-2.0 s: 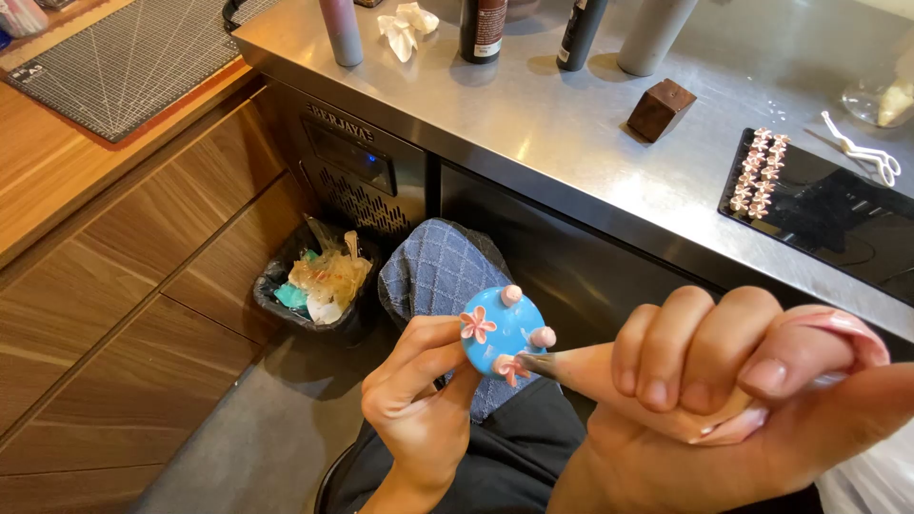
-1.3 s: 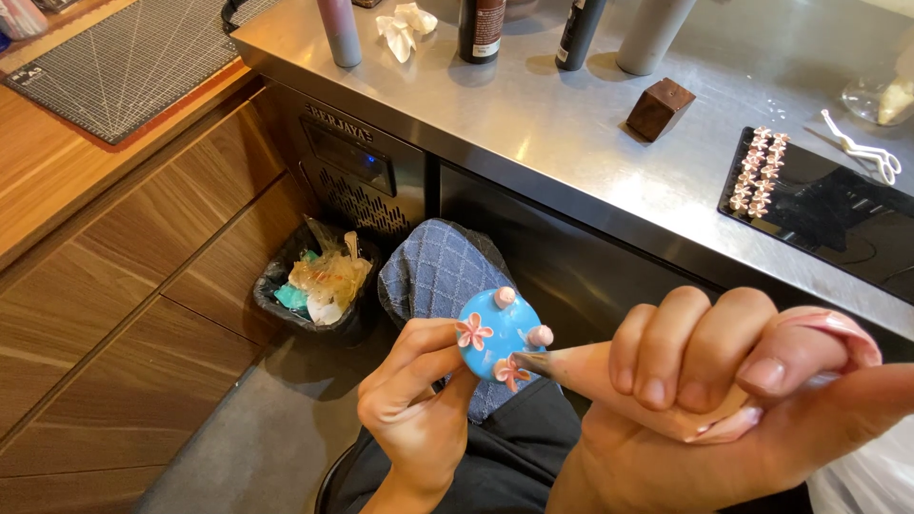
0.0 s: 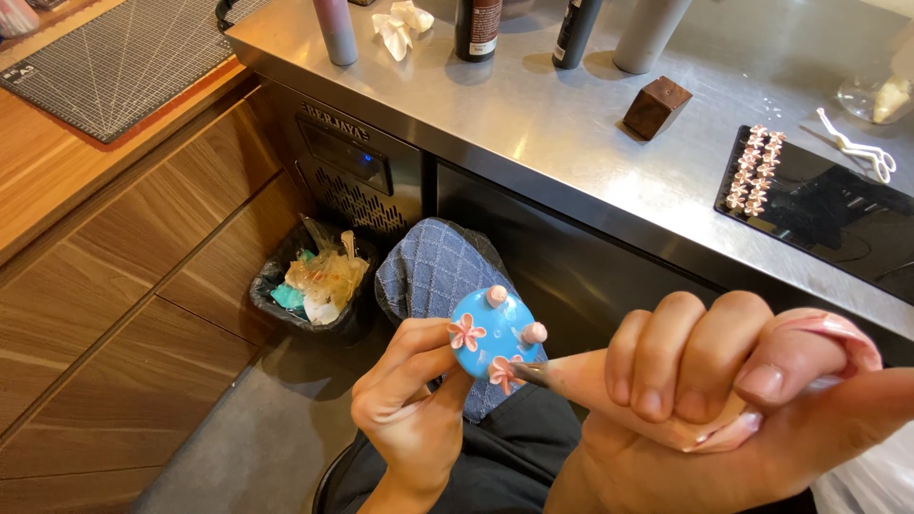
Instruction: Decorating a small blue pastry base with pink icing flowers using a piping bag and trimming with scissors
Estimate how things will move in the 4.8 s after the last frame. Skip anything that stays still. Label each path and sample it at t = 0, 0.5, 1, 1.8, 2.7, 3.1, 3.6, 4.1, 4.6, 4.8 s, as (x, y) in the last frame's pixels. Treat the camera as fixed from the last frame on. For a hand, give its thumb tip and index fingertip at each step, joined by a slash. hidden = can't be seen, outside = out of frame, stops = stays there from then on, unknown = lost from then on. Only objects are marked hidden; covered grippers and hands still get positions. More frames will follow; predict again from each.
blue flower nail with pink icing flowers: (493, 333) (478, 324) (475, 328) (477, 330) (477, 332) (475, 332) (476, 340) (481, 351) stops
piping bag of pink icing: (665, 394) (682, 381) (669, 382) (676, 373) (672, 375) (675, 382) (707, 392) (699, 375) stops
left hand: (485, 350)/(472, 353) (467, 336)/(464, 334) (464, 345)/(461, 335) (469, 342)/(466, 337) (467, 344)/(467, 345) (467, 345)/(464, 342) (471, 354)/(455, 348) (474, 363)/(464, 357) (473, 361)/(462, 361) (470, 361)/(461, 367)
right hand: (912, 403)/(738, 400) outside/(769, 392) (913, 412)/(743, 399) (907, 401)/(759, 377) (904, 403)/(765, 375) (907, 410)/(761, 390) outside/(835, 414) outside/(784, 392) stops

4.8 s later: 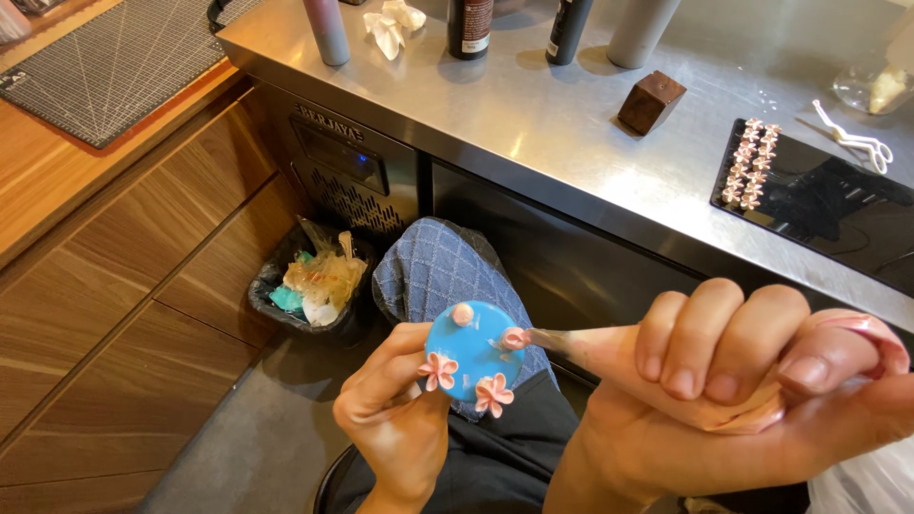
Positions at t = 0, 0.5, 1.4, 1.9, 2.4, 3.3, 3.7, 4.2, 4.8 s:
blue flower nail with pink icing flowers: (474, 350) (479, 354) (484, 355) (482, 355) (479, 353) (510, 369) (513, 369) stops
piping bag of pink icing: (687, 371) (692, 364) (689, 368) (683, 370) (692, 386) (705, 361) (690, 361) stops
left hand: (465, 359)/(456, 365) (465, 365)/(461, 366) (466, 374)/(463, 369) (463, 374)/(459, 374) (466, 365)/(461, 369) (494, 375)/(489, 371) (495, 376)/(490, 376) (496, 376)/(491, 383) (501, 377)/(491, 391)
right hand: (909, 393)/(777, 384) (910, 386)/(787, 375) (902, 380)/(786, 376) (890, 386)/(774, 380) (899, 390)/(804, 411) outside/(791, 381) outside/(774, 374) (909, 359)/(787, 373) (902, 354)/(782, 368)

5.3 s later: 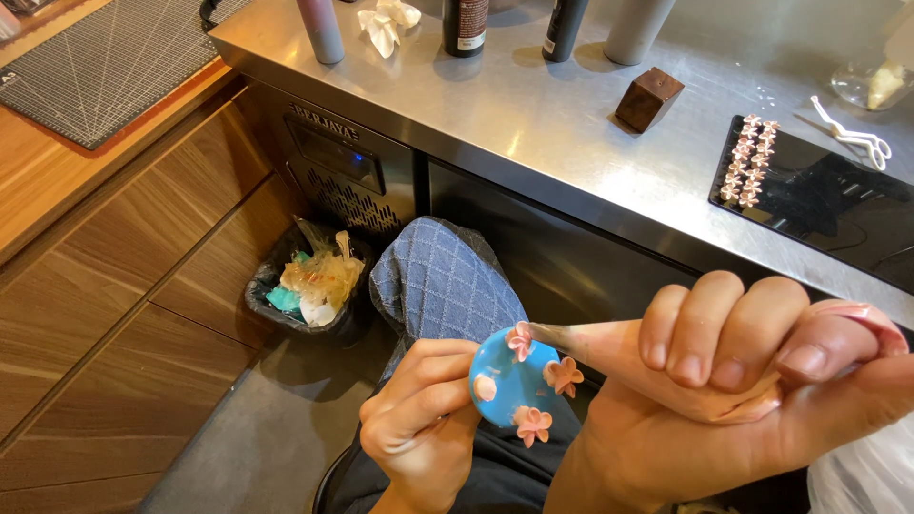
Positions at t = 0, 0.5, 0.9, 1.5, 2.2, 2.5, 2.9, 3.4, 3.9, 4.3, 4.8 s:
blue flower nail with pink icing flowers: (514, 376) (511, 374) (508, 353) (511, 359) (512, 357) (515, 359) (519, 361) (513, 360) (514, 200) (519, 207) (524, 211)
piping bag of pink icing: (690, 363) (696, 378) (682, 365) (637, 367) (645, 362) (647, 364) (650, 369) (675, 362) (632, 365) (660, 382) (645, 343)
left hand: (500, 380)/(487, 396) (496, 381)/(488, 390) (504, 364)/(488, 366) (498, 362)/(491, 368) (496, 360)/(490, 366) (498, 358)/(494, 370) (502, 365)/(499, 377) (499, 363)/(492, 370) (521, 226)/(506, 210) (523, 234)/(511, 215) (532, 240)/(519, 211)
right hand: (905, 374)/(776, 374) outside/(794, 397) (897, 357)/(773, 372) (870, 371)/(700, 376) (870, 370)/(719, 363) (867, 368)/(723, 365) (856, 370)/(733, 371) (877, 368)/(772, 364) (836, 457)/(659, 392) outside/(730, 404) (845, 317)/(735, 329)

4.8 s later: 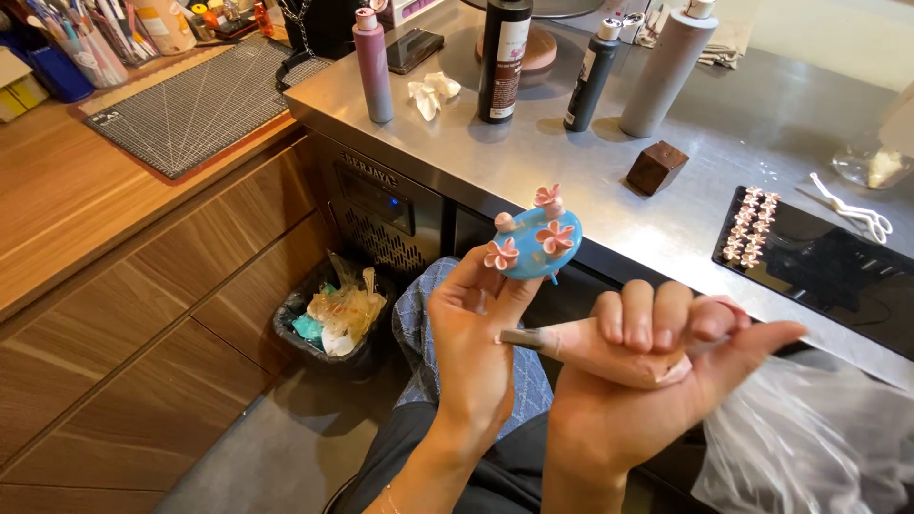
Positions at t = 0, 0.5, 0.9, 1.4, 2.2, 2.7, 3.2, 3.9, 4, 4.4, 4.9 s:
blue flower nail with pink icing flowers: (536, 243) (519, 327) (536, 369) (538, 376) (536, 374) (537, 375) (537, 375) (533, 370) (532, 369) (514, 356) (508, 351)
piping bag of pink icing: (628, 353) (711, 392) (683, 380) (660, 381) (657, 377) (654, 377) (649, 378) (651, 385) (661, 395) (660, 389) (629, 388)
left hand: (541, 266)/(531, 243) (513, 338)/(508, 329) (523, 375)/(521, 379) (525, 378)/(519, 388) (518, 380)/(521, 381) (519, 380)/(518, 384) (521, 381)/(519, 389) (515, 377)/(515, 386) (517, 376)/(517, 379) (496, 362)/(493, 374) (494, 360)/(488, 368)
right hand: (790, 337)/(698, 340) (885, 389)/(802, 412) (864, 382)/(747, 395) (839, 382)/(724, 389) (831, 382)/(724, 386) (824, 378)/(720, 382) (822, 383)/(713, 383) (821, 377)/(716, 393) (826, 381)/(734, 407) (825, 388)/(736, 405) (796, 387)/(692, 400)

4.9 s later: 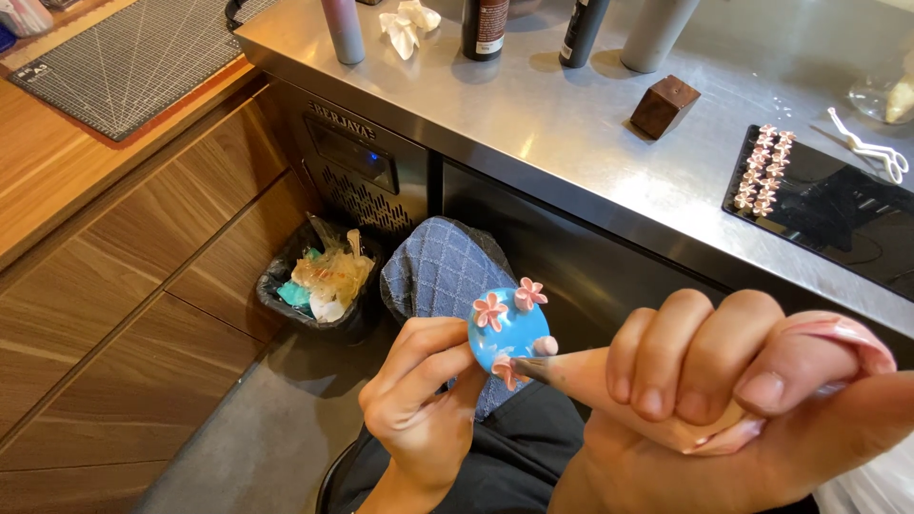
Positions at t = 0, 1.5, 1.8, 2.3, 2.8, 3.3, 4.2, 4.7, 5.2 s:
blue flower nail with pink icing flowers: (508, 331) (502, 332) (501, 332) (495, 327) (491, 323) (490, 329) (488, 329) (478, 324) (490, 334)
piping bag of pink icing: (667, 393) (670, 384) (672, 387) (712, 428) (698, 391) (699, 396) (667, 407) (737, 424) (695, 382)
left hand: (494, 342)/(487, 352) (490, 342)/(478, 355) (491, 341)/(475, 356) (483, 350)/(476, 347) (474, 335)/(464, 333) (479, 340)/(472, 340) (472, 334)/(466, 347) (469, 337)/(461, 333) (476, 346)/(474, 346)
right hand: (912, 406)/(747, 405) (906, 402)/(747, 396) (907, 401)/(754, 400) (861, 424)/(842, 454) outside/(785, 420) outside/(801, 431) outside/(725, 436) outside/(878, 466) outside/(781, 401)

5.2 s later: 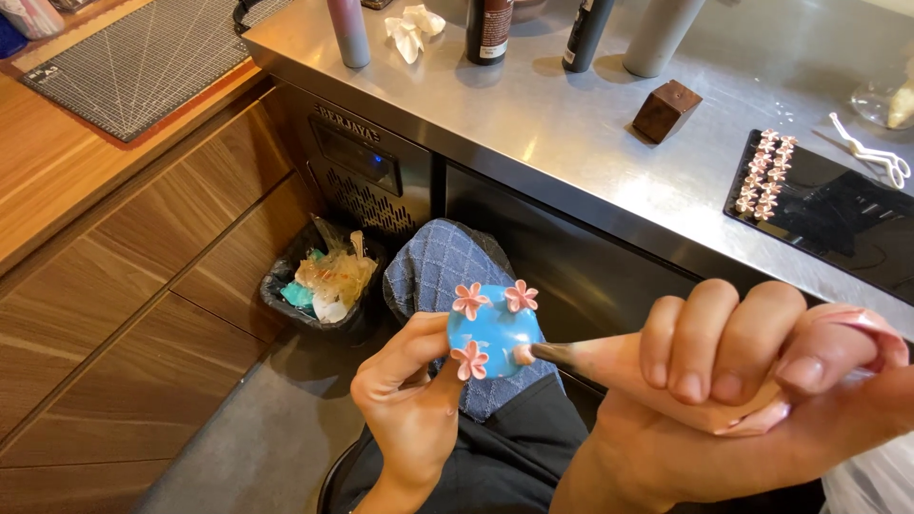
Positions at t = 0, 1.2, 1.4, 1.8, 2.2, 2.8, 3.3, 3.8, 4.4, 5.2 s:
blue flower nail with pink icing flowers: (493, 331) (492, 330) (494, 332) (496, 335) (494, 336) (490, 335) (489, 342) (493, 350) stops
piping bag of pink icing: (693, 376) (689, 368) (692, 369) (690, 369) (686, 371) (692, 380) (721, 371) (702, 362) stops
left hand: (478, 342)/(477, 342) (479, 343)/(476, 338) (482, 345)/(478, 345) (483, 345)/(479, 353) (484, 348)/(477, 354) (481, 349)/(474, 360) (486, 355)/(469, 353) (476, 363)/(474, 362) stops
right hand: (905, 373)/(776, 393) (908, 380)/(774, 376) (909, 371)/(776, 378) (905, 378)/(777, 379) (904, 385)/(771, 376) (908, 382)/(778, 390) outside/(817, 382) outside/(787, 371) outside/(782, 366) (909, 384)/(782, 363)

